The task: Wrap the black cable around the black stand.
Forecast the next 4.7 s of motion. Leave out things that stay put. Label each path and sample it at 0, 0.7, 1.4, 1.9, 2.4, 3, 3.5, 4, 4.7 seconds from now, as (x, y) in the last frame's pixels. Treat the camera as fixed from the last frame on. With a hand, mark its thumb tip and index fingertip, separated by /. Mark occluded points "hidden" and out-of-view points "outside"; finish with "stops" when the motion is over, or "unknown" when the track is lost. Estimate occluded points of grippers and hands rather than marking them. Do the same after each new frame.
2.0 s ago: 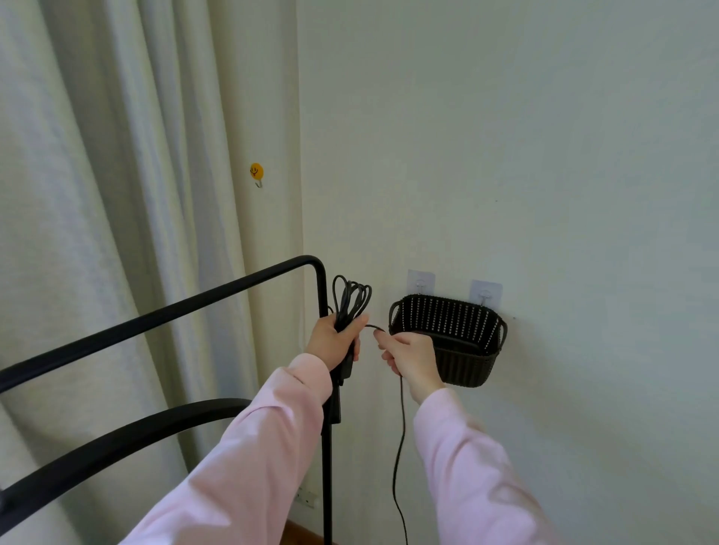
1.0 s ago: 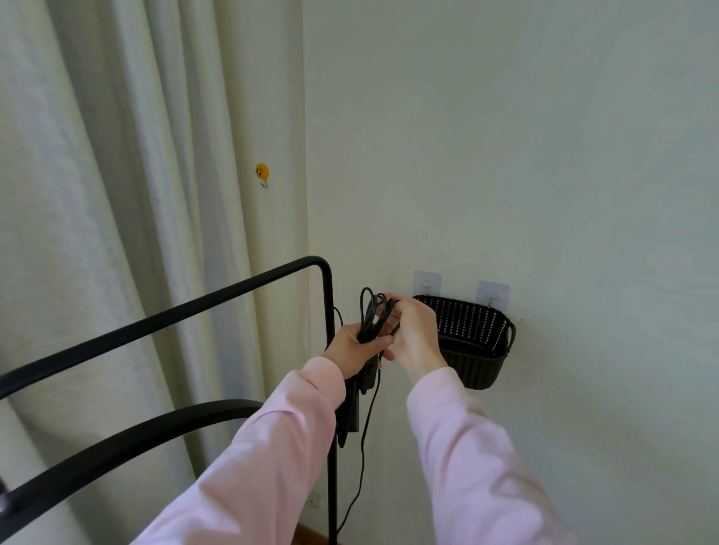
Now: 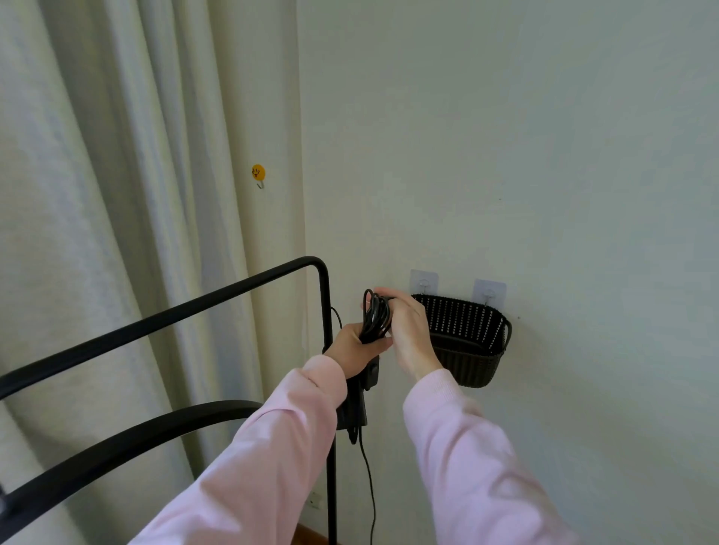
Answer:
black power cable with adapter: (365, 346) (361, 343) (351, 341) (346, 339) (348, 343) (356, 348) (359, 350) (351, 348) (352, 346)
left hand: (388, 339)/(381, 350) (382, 326)/(378, 341) (368, 308)/(372, 335) (361, 305)/(359, 329) (367, 320)/(362, 335) (376, 330)/(371, 348) (380, 329)/(378, 341) (369, 324)/(371, 340) (374, 325)/(378, 334)
right hand: (390, 311)/(370, 293) (383, 301)/(369, 282) (376, 396)/(358, 388) (390, 413)/(382, 412) (396, 389)/(380, 385) (379, 374)/(371, 366) (379, 357)/(374, 344) (392, 361)/(384, 364) (396, 318)/(389, 327)

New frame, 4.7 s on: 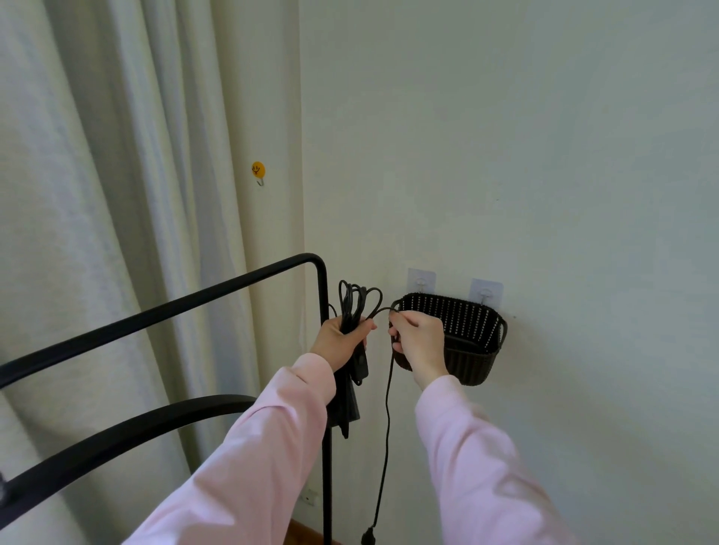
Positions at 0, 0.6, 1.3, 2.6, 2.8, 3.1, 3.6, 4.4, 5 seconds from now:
black power cable with adapter: (349, 343) (356, 344) (362, 345) (336, 336) (332, 335) (342, 337) (352, 344) stops
left hand: (372, 322)/(375, 331) (381, 329)/(385, 335) (387, 334)/(381, 343) (349, 309)/(347, 317) (346, 310)/(345, 318) (358, 319)/(356, 329) (372, 329)/(369, 337) (370, 326)/(364, 344) (374, 327)/(371, 336)
right hand: (393, 315)/(386, 324) (386, 307)/(381, 317) (383, 296)/(381, 305) (377, 418)/(371, 414) (386, 420)/(379, 416) (384, 399)/(379, 404) (373, 373)/(366, 371) (384, 349)/(383, 349) (391, 321)/(387, 331)

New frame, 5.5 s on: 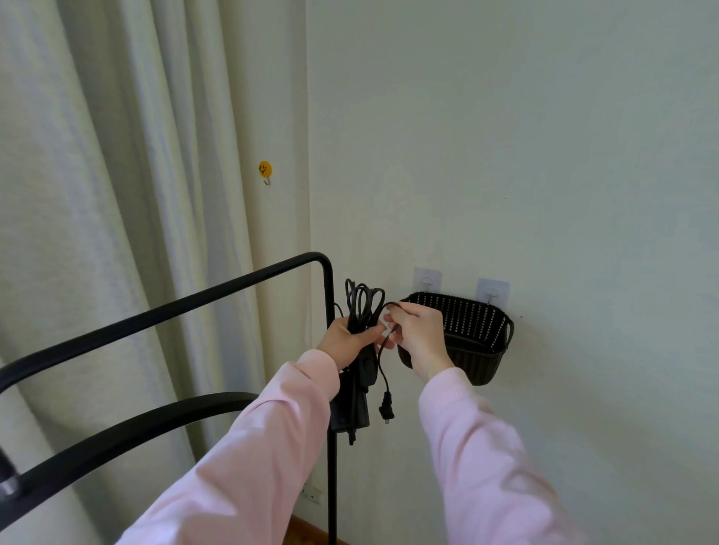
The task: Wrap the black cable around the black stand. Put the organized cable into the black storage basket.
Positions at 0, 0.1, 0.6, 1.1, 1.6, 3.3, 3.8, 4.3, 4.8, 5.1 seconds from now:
black power cable with adapter: (358, 345) (360, 345) (360, 346) (353, 342) (350, 339) (376, 338) (376, 353) (354, 355) stops
left hand: (383, 324)/(387, 334) (384, 328)/(388, 337) (378, 333)/(380, 337) (369, 322)/(366, 335) (367, 320)/(366, 326) (373, 341)/(377, 324) (326, 350)/(323, 340) (338, 360)/(341, 361) (341, 356)/(342, 344) (340, 353)/(344, 351)
right hand: (388, 312)/(387, 322) (388, 313)/(388, 324) (388, 333)/(383, 325) (373, 359)/(366, 369) (373, 352)/(381, 348) (365, 317)/(363, 315) (366, 333)/(367, 327) (339, 336)/(338, 331) (333, 327)/(340, 324) (334, 327)/(340, 324)

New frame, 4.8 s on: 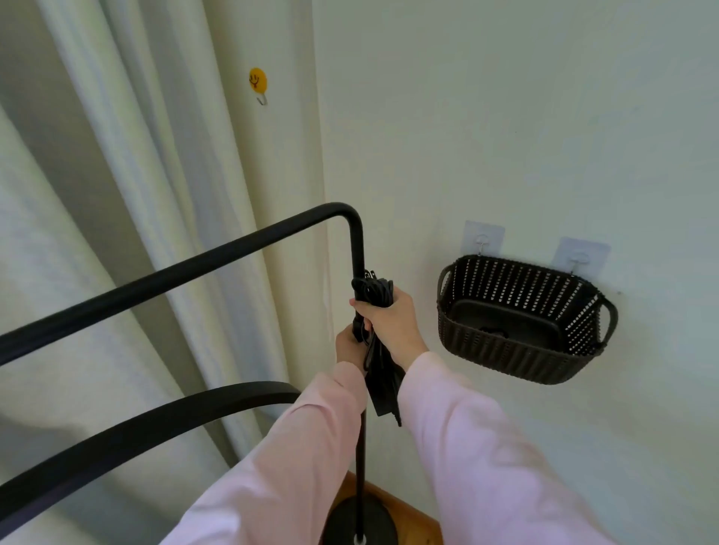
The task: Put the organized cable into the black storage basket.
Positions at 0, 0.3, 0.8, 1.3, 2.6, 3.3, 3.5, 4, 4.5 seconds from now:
black power cable with adapter: (379, 337) (380, 335) (378, 326) (384, 336) (420, 319) (428, 310) (428, 306) (419, 309) (422, 308)
black elastic tie: (494, 333) (494, 333) (494, 333) (494, 333) hidden hidden hidden hidden (476, 287)
left hand: (365, 333)/(367, 322) (364, 329)/(369, 331) (362, 324)/(368, 318) (366, 336)/(373, 330) (439, 308)/(431, 276) (439, 296)/(442, 291) (449, 285)/(450, 301) (438, 289)/(440, 303) (444, 288)/(446, 294)
right hand: (354, 304)/(364, 301) (356, 302)/(364, 299) (351, 295)/(360, 288) (359, 305)/(366, 298) (392, 269)/(406, 268) (399, 261)/(411, 265) (470, 214)/(445, 243) (494, 318)/(495, 315) (469, 272)/(468, 265)

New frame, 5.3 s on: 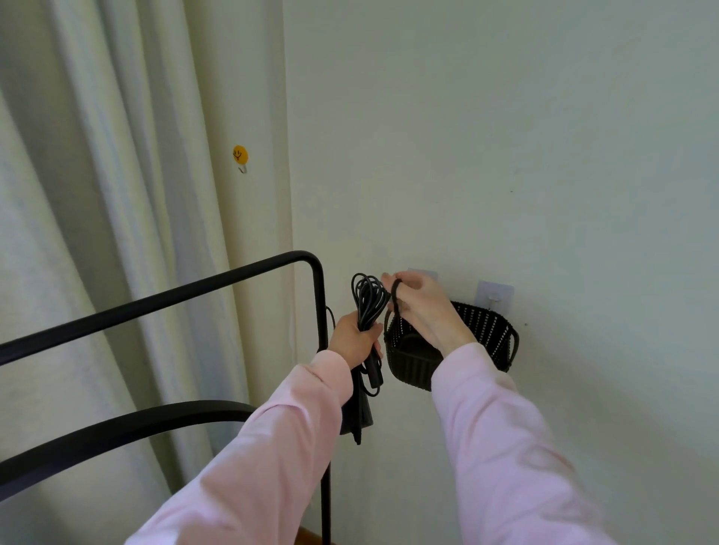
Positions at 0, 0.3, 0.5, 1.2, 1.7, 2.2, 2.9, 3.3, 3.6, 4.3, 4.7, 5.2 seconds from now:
black power cable with adapter: (365, 339) (364, 337) (362, 335) (368, 339) (374, 339) (372, 341) (362, 339) (356, 337) (352, 329) (359, 325) (363, 332) (370, 334)
black elastic tie: (395, 298) (393, 293) (392, 307) (376, 282) (376, 299) (377, 303) (361, 321) (357, 318) (358, 314) (381, 312) (384, 305) (386, 297)
left hand: (378, 323)/(378, 327) (377, 322)/(377, 324) (377, 316)/(378, 317) (379, 328)/(381, 332) (381, 336)/(380, 339) (376, 339)/(374, 340) (368, 331)/(376, 333) (364, 329)/(367, 335) (357, 327)/(359, 320) (364, 320)/(368, 302) (367, 322)/(379, 312) (367, 333)/(384, 317)
right hand: (378, 273)/(382, 281) (379, 275)/(405, 295) (382, 287)/(398, 310) (353, 288)/(368, 278) (359, 314)/(370, 305) (358, 317)/(373, 300) (356, 323)/(368, 306) (367, 326)/(371, 299) (367, 328)/(376, 338) (386, 305)/(383, 289) (389, 279)/(375, 288) (374, 287)/(376, 300)

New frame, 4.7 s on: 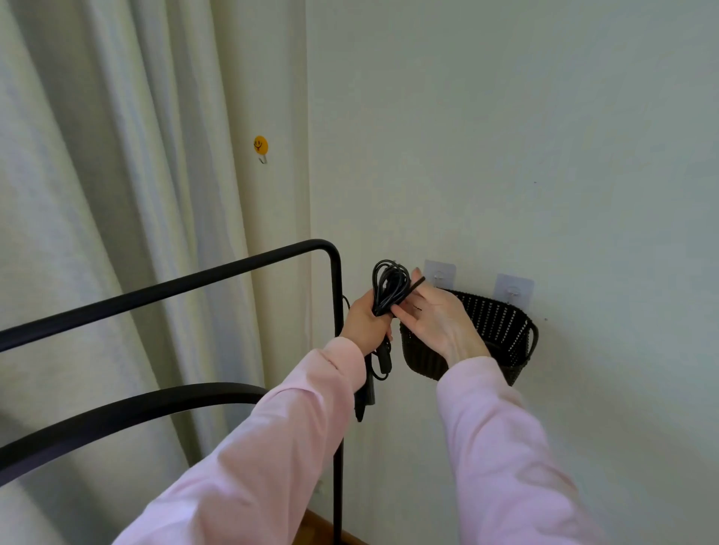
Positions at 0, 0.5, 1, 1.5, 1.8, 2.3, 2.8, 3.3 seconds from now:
black power cable with adapter: (380, 321) (386, 323) (390, 329) (388, 294) (394, 277) (448, 306) (460, 322) (460, 338)
black elastic tie: (402, 294) (404, 287) (387, 310) (385, 270) (385, 254) hidden hidden hidden
left hand: (384, 312)/(397, 302) (383, 323)/(401, 307) (386, 328)/(389, 327) (408, 274)/(402, 277) (383, 227)/(395, 252) (444, 276)/(417, 266) (458, 291)/(440, 287) (455, 319)/(455, 312)
right hand: (408, 269)/(393, 278) (392, 277)/(393, 290) (386, 305)/(389, 305) (388, 288)/(399, 287) (409, 326)/(407, 300) (490, 326)/(481, 302) (482, 337)/(474, 332) (474, 350)/(466, 341)

